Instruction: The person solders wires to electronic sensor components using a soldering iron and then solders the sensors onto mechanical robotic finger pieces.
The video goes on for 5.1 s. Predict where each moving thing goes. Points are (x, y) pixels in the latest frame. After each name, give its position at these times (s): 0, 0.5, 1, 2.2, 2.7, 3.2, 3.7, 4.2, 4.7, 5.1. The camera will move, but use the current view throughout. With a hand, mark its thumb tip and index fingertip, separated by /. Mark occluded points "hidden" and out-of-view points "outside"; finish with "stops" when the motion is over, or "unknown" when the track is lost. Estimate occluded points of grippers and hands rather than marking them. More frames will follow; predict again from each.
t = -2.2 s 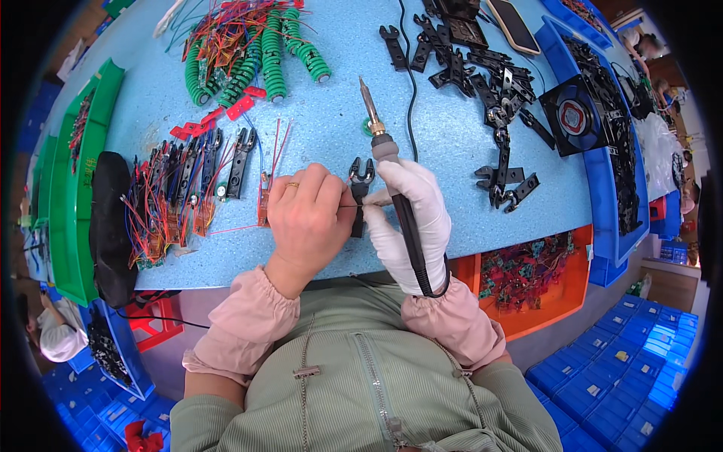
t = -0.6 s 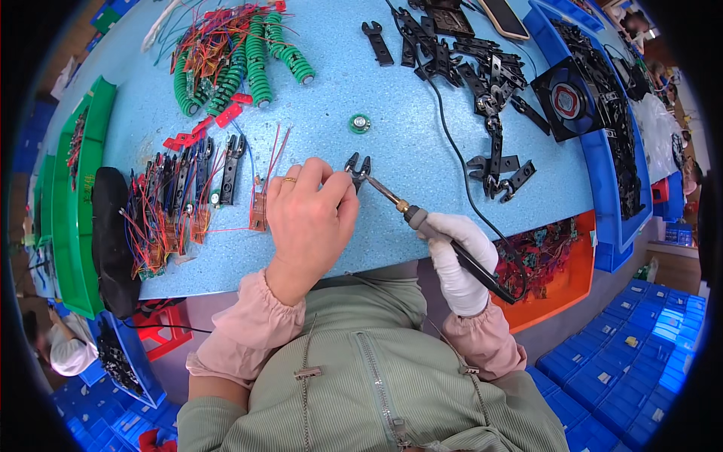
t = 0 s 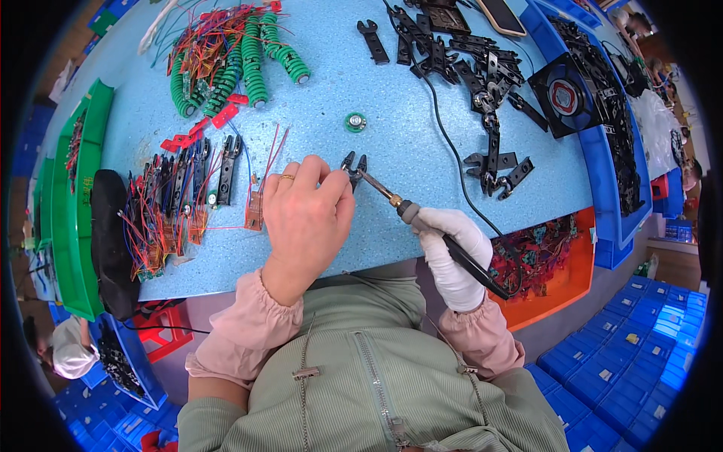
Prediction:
soldering iron: (429, 227) (435, 223) (441, 218) (493, 165) (454, 103) (430, 133) (437, 131) (444, 129) stops
black plastic finger piece: (350, 177) (351, 176) (352, 175) (354, 173) (355, 171) (354, 171) (346, 183) (335, 200) stops
black plastic finger piece: (489, 172) (489, 172) (489, 172) hidden (434, 123) (403, 161) (407, 157) stops

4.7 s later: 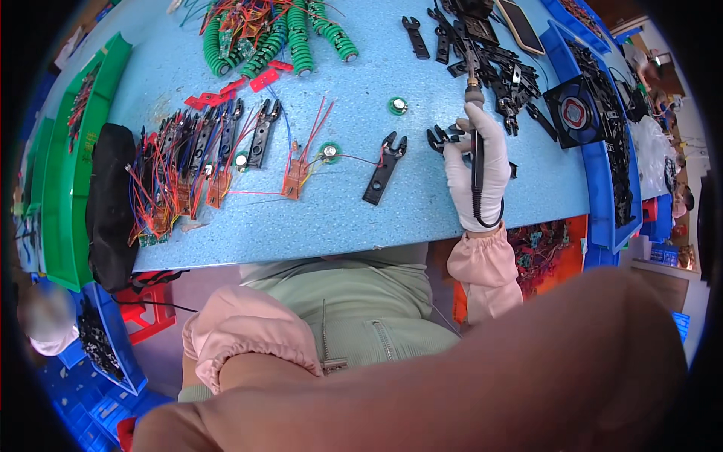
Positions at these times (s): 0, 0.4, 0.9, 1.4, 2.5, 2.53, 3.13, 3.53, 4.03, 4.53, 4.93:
soldering iron: (476, 127) (474, 128) (469, 126) (471, 129) (411, 110) (415, 105) (443, 106) stops
black plastic finger piece: (384, 169) (384, 169) (384, 169) (297, 130) (232, 107) stops
wired circuit board with green disc: (296, 177) (296, 177) (312, 164) (224, 180) (196, 185) stops
black plastic finger piece: (441, 144) (440, 144) (438, 143) (441, 144) (387, 141) (386, 142) (390, 158) stops
circuit board with red and blue wires: hidden hidden hidden hidden hidden hidden hidden hidden hidden outside (303, 145)
left hand: (249, 430)/(245, 401) (308, 245)/(307, 212) (338, 179)/(327, 138) (295, 157)/(282, 140) (307, 150)/(319, 123) (292, 146)/(304, 116) (253, 5)/(252, 2) outside (248, 21)/(249, 18) outside (295, 159)/(310, 122)
right hand: (453, 152)/(465, 107) (454, 155)/(469, 109) (450, 156)/(461, 109) (452, 154)/(460, 111) (400, 151)/(401, 90) (402, 148)/(405, 86) (434, 131)/(436, 84) (430, 134)/(431, 88) (432, 136)/(434, 89) stops

